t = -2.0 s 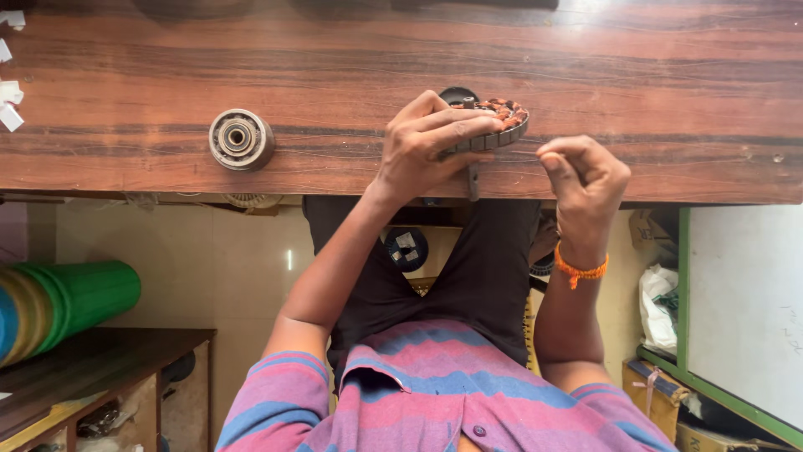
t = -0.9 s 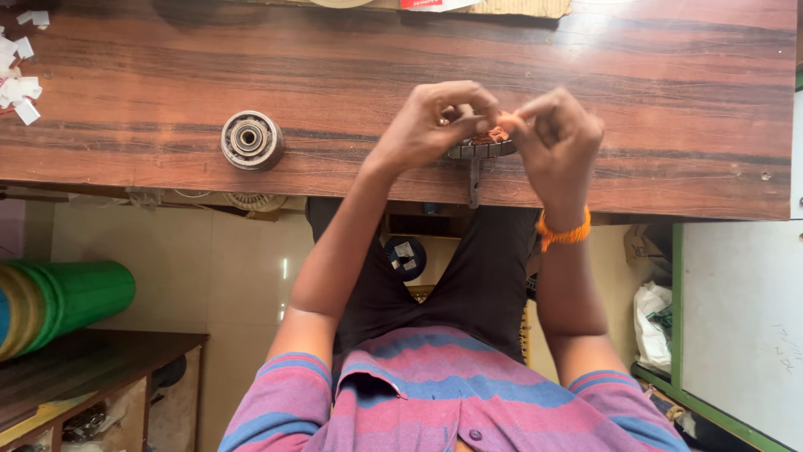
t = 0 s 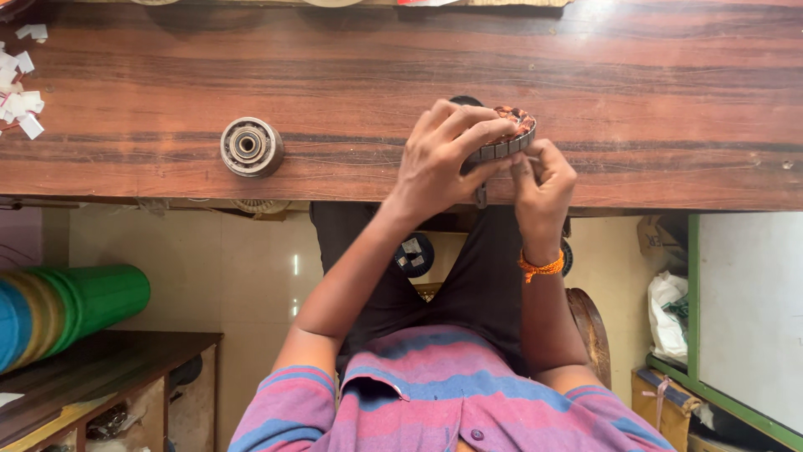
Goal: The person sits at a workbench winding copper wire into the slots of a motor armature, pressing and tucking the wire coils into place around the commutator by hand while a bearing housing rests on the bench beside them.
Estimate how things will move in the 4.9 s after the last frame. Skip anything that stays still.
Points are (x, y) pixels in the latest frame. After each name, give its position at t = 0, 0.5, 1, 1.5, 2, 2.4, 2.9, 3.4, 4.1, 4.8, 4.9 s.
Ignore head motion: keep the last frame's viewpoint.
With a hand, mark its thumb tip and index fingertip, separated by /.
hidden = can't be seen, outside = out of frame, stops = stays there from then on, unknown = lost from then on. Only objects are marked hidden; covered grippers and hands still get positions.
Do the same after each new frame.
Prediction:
left hand: (506, 162)/(509, 124) (502, 162)/(500, 129) (511, 143)/(492, 125) (473, 129)/(480, 120) (455, 138)/(468, 134) (491, 164)/(486, 123) (484, 158)/(491, 121) (507, 134)/(491, 114) (485, 122)/(493, 114) (501, 158)/(501, 120) (502, 159)/(499, 121)
right hand: (514, 149)/(512, 152) (517, 137)/(521, 137) (520, 90)/(535, 93) (494, 143)/(506, 150) (473, 167)/(476, 172) (491, 161)/(489, 163) (511, 132)/(516, 128) (511, 80)/(523, 82) (487, 162)/(495, 171) (533, 156)/(531, 154) (530, 151)/(529, 148)

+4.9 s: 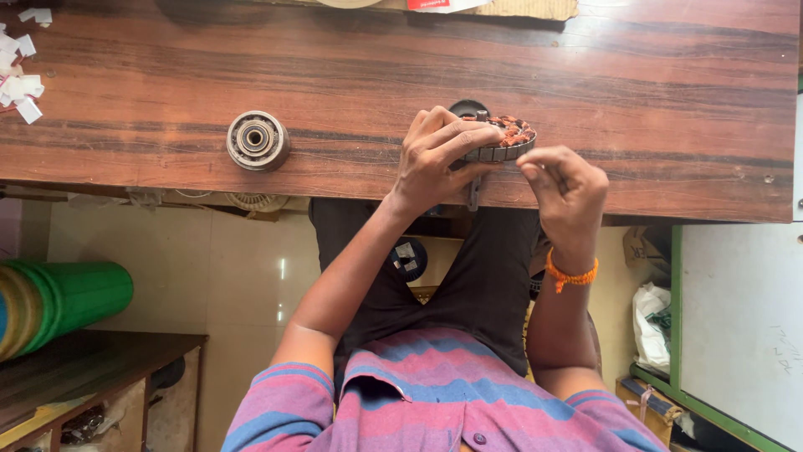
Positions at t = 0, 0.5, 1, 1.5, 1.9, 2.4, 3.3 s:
left hand: (500, 171)/(499, 134) (514, 168)/(505, 129) (487, 132)/(497, 124) (478, 133)/(487, 126) (477, 160)/(490, 125) (494, 169)/(501, 135) (512, 134)/(511, 108)
right hand: (527, 163)/(526, 161) (517, 112)/(523, 114) (508, 155)/(513, 159) (480, 168)/(484, 174) (488, 167)/(489, 165) (528, 169)/(529, 167) (519, 106)/(529, 107)

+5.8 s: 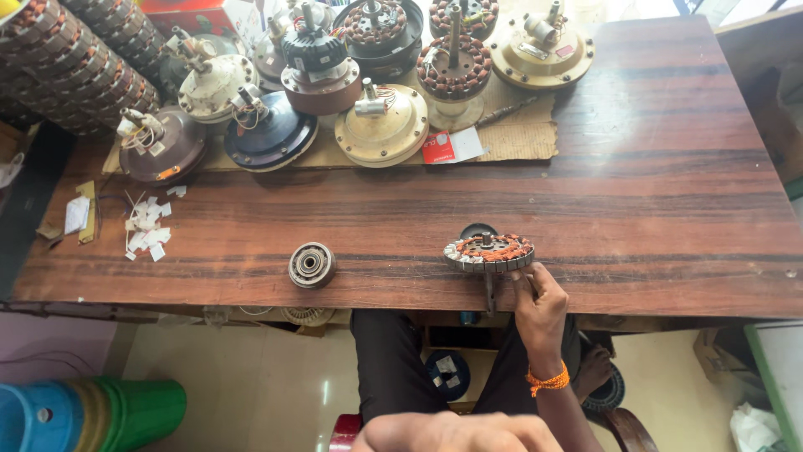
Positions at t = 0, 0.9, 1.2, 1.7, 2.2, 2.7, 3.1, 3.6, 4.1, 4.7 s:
left hand: (544, 443)/(552, 429) (510, 282)/(505, 254) (512, 280)/(506, 252) (513, 280)/(506, 250) (524, 244)/(516, 227) (506, 252)/(510, 249) (501, 254)/(505, 253) (516, 284)/(513, 255) (524, 281)/(511, 250) (525, 256)/(517, 232)
right hand: (515, 271)/(514, 264) (540, 280)/(533, 281) (550, 296)/(543, 293) (523, 242)/(522, 242) (525, 215)/(538, 216) (503, 289)/(511, 296) (497, 296)/(504, 305) (538, 273)/(542, 282) (534, 271)/(535, 272) (522, 225)/(529, 226)

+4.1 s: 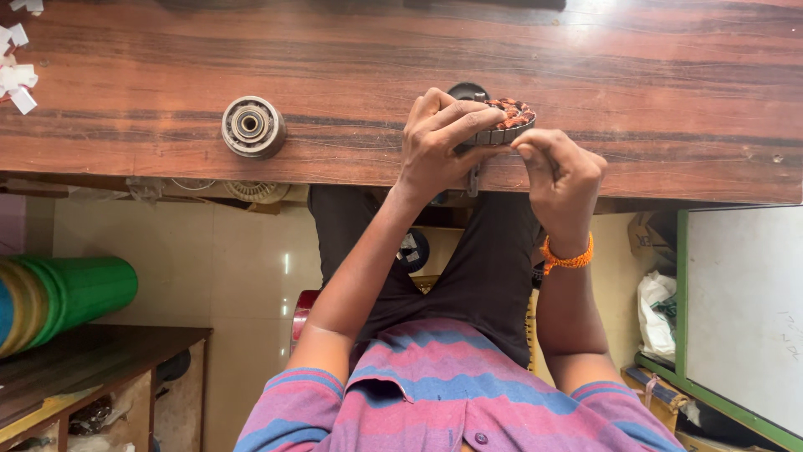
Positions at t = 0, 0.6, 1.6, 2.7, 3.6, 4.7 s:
left hand: (507, 152)/(500, 113) (514, 121)/(509, 92) (502, 149)/(503, 114) (526, 118)/(520, 100) (518, 157)/(520, 119) (515, 153)/(516, 116)
right hand: (522, 139)/(524, 140) (518, 82)/(526, 83) (514, 148)/(515, 144) (531, 92)/(552, 96) (524, 148)/(523, 147) (525, 97)/(539, 97)

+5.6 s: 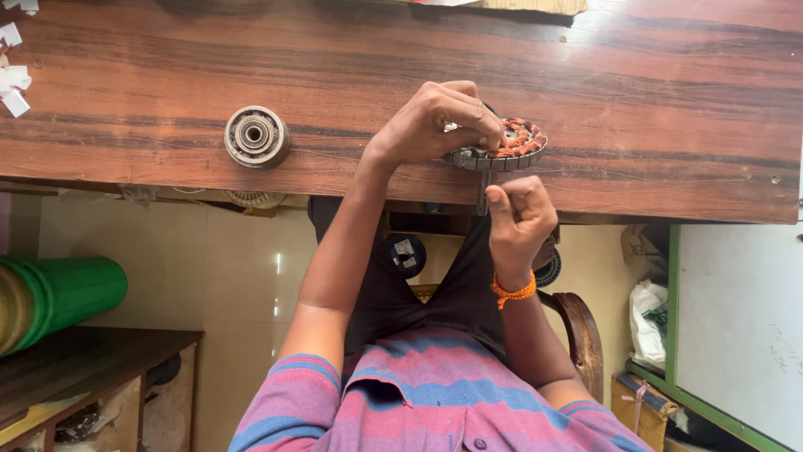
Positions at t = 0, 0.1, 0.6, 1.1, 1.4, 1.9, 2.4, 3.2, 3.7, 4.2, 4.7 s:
left hand: (493, 143)/(500, 141) (492, 142)/(501, 138) (512, 169)/(524, 135) (497, 171)/(510, 135) (502, 165)/(513, 131) (503, 179)/(505, 131) (504, 172)/(503, 133) (523, 135)/(528, 126) (496, 135)/(505, 130) (494, 136)/(503, 130) (502, 165)/(509, 133)
right hand: (494, 185)/(503, 198) (503, 181)/(512, 196) (521, 168)/(522, 170) (529, 146)/(534, 153) (544, 121)/(551, 130) (529, 158)/(538, 162) (519, 130)/(531, 134) (528, 122)/(536, 127) (504, 184)/(512, 176) (482, 187)/(481, 183) (514, 172)/(512, 165)

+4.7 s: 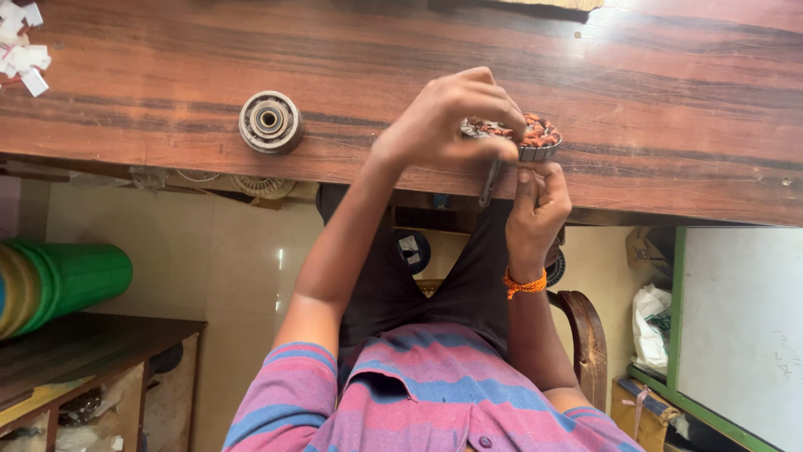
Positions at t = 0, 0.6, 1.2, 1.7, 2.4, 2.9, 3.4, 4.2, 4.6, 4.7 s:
left hand: (514, 159)/(522, 128) (521, 173)/(517, 133) (524, 170)/(521, 130) (523, 168)/(516, 134) (522, 177)/(515, 138) (521, 171)/(514, 140) (535, 141)/(514, 131) (490, 144)/(501, 141) (485, 164)/(494, 145) (508, 184)/(515, 135)
right hand: (525, 169)/(523, 162) (514, 173)/(510, 164) (557, 172)/(541, 175) (536, 151)/(535, 147) (535, 172)/(538, 171) (529, 155)/(537, 154) (532, 122)/(554, 125) (482, 180)/(489, 181) (494, 179)/(497, 175) (510, 175)/(508, 168)

